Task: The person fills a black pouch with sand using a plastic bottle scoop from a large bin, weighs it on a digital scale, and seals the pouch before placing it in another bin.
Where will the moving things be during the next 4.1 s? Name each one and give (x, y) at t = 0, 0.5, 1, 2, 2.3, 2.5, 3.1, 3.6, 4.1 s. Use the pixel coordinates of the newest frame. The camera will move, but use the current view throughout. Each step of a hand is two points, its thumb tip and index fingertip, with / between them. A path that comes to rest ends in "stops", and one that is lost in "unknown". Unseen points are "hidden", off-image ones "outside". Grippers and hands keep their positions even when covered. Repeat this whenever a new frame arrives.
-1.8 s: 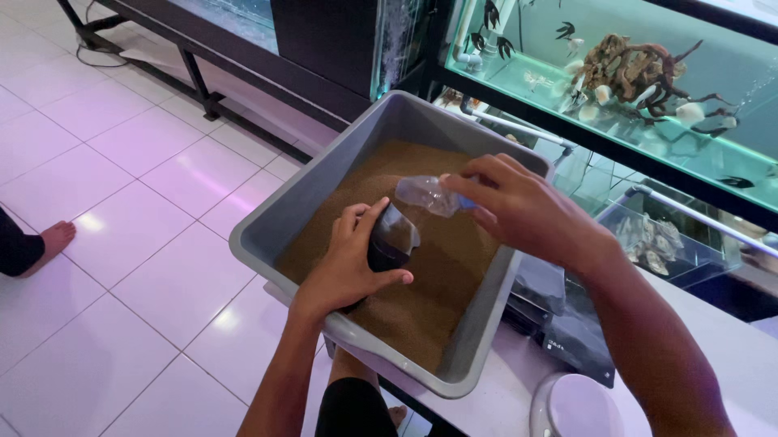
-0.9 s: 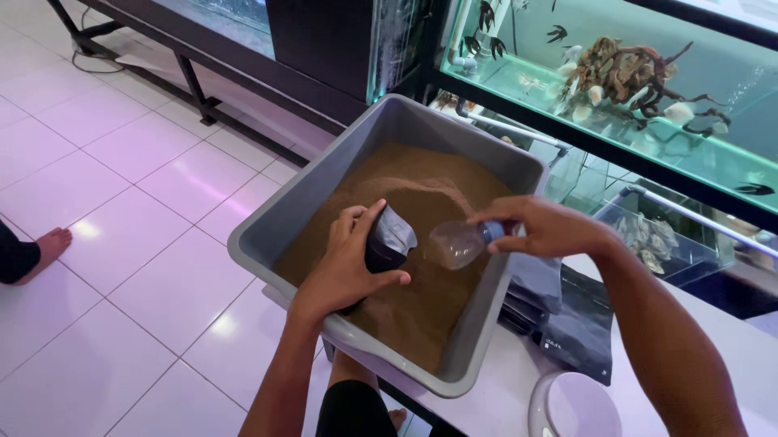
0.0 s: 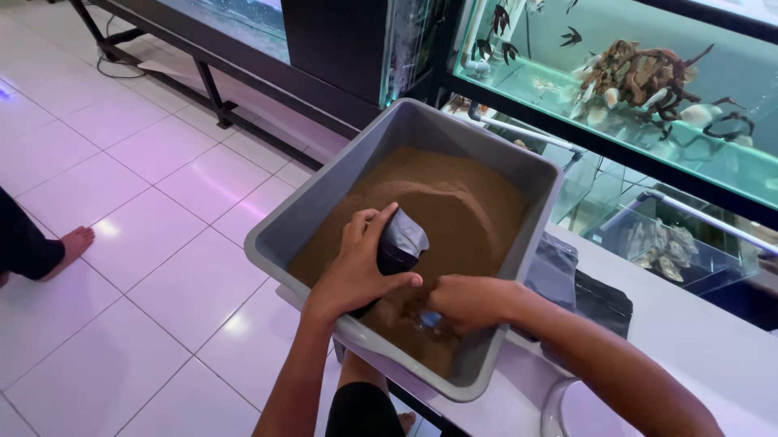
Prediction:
clear plastic bottle scoop with blue cap: (417, 316) (484, 236) (444, 200) (492, 225) (451, 221) (445, 212) (438, 313) (476, 219) (450, 207)
right hand: (430, 336)/(445, 322) (506, 243)/(493, 220) (482, 219)/(461, 187) (520, 237)/(507, 207) (485, 243)/(467, 211) (483, 231)/(462, 205) (450, 335)/(447, 320) (508, 229)/(493, 197) (482, 224)/(461, 199)

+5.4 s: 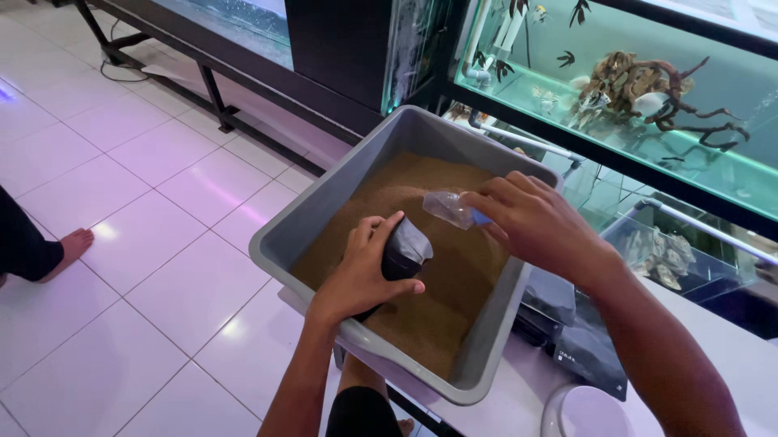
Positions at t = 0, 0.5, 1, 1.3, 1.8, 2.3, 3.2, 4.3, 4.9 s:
clear plastic bottle scoop with blue cap: (453, 209) (430, 310) (471, 213) (441, 215) (417, 304) (466, 240) (436, 323) (450, 208) (443, 306)
right hand: (484, 231)/(462, 200) (437, 324)/(438, 311) (500, 226)/(486, 190) (478, 238)/(455, 202) (427, 312)/(425, 297) (486, 247)/(475, 226) (451, 337)/(449, 325) (481, 232)/(465, 200) (464, 320)/(461, 306)

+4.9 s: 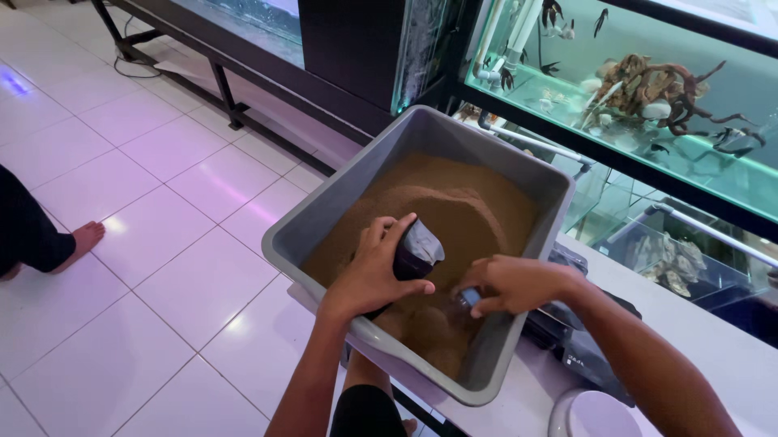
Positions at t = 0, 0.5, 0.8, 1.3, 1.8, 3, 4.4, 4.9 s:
clear plastic bottle scoop with blue cap: (452, 307) (476, 223) (468, 208) (444, 326) (488, 231) (467, 281) (469, 293) (444, 237)
right hand: (473, 322)/(470, 308) (507, 238)/(492, 204) (500, 232)/(484, 200) (454, 346)/(455, 332) (514, 239)/(499, 212) (488, 284)/(481, 273) (495, 296)/(482, 283) (482, 257)/(459, 223)

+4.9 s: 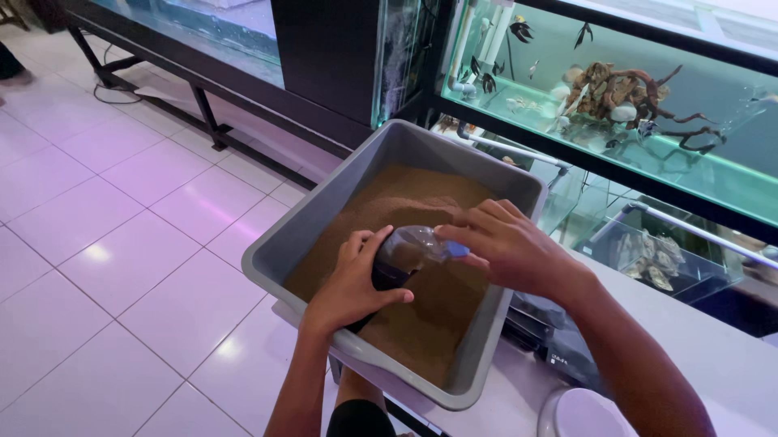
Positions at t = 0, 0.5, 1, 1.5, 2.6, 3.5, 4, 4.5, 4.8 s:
black stand-up pouch: (390, 272) (391, 269) (401, 273) (585, 302) outside outside outside (610, 424) (612, 427)
clear plastic bottle scoop with blue cap: (421, 246) (431, 322) stops
left hand: (415, 304)/(392, 229) (414, 303)/(391, 229) (423, 293)/(399, 209) (534, 265)/(545, 236) outside outside outside/(637, 430) (566, 420)/(580, 399) (520, 378)/(521, 373)
right hand: (458, 263)/(434, 232) (426, 301)/(423, 252) (419, 268)/(419, 263) (670, 274)/(645, 266) outside outside outside outside outside

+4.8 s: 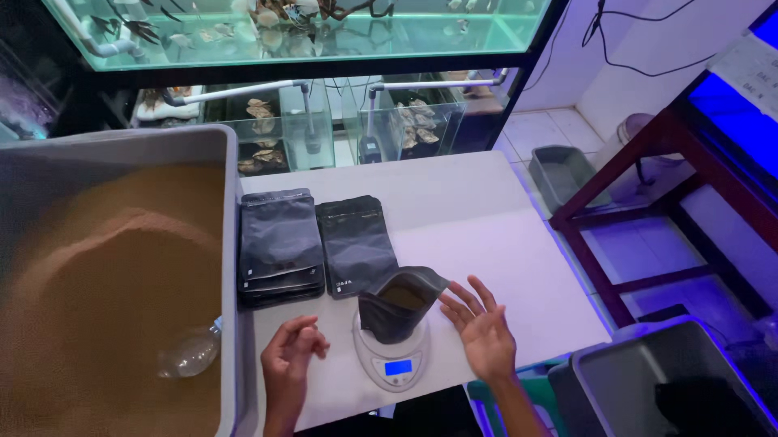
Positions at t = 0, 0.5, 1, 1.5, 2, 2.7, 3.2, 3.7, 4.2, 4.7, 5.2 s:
black stand-up pouch: (397, 305) (397, 305) (397, 305) (401, 305) (331, 287) (287, 293) (281, 295) (283, 294) (323, 291) (400, 304) (402, 308)
left hand: (311, 329)/(316, 321) (302, 330)/(311, 325) (312, 331)/(313, 322) (370, 314)/(368, 314) (295, 316)/(290, 326) (283, 330)/(262, 310) (282, 330)/(262, 311) (285, 327)/(264, 311) (299, 327)/(295, 305) (365, 314)/(375, 299) (331, 322)/(341, 292)
right hand: (502, 303)/(470, 277) (509, 304)/(469, 284) (456, 319)/(450, 298) (421, 320)/(421, 313) (364, 334)/(393, 269) (340, 322)/(355, 251) (333, 320)/(342, 247) (334, 320)/(341, 246) (357, 336)/(368, 275) (393, 342)/(414, 293) (455, 315)/(439, 277)

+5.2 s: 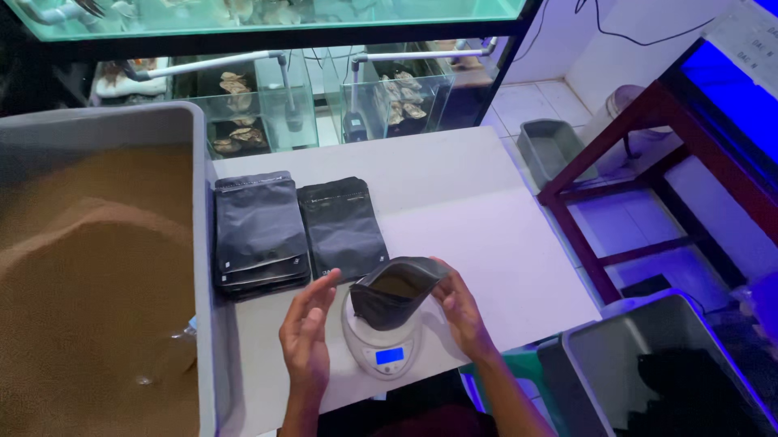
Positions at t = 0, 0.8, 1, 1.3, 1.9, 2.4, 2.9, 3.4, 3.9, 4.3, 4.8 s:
black stand-up pouch: (393, 294) (396, 293) (396, 293) (394, 290) (353, 288) (292, 292) (259, 289) (241, 293) (242, 294) (273, 285) (378, 280)
left hand: (319, 313)/(328, 280) (310, 308)/(320, 291) (314, 310)/(320, 291) (341, 314)/(339, 292) (320, 305)/(324, 314) (278, 326)/(265, 312) (267, 338)/(252, 305) (264, 338)/(244, 306) (264, 338)/(245, 307) (276, 330)/(258, 306) (336, 305)/(346, 285)
right hand: (448, 299)/(430, 260) (431, 303)/(425, 271) (426, 303)/(425, 272) (420, 303)/(418, 285) (415, 297)/(410, 296) (344, 336)/(370, 274) (320, 312)/(326, 243) (300, 316)/(293, 244) (301, 321)/(297, 247) (332, 321)/(344, 271) (372, 324)/(383, 277)

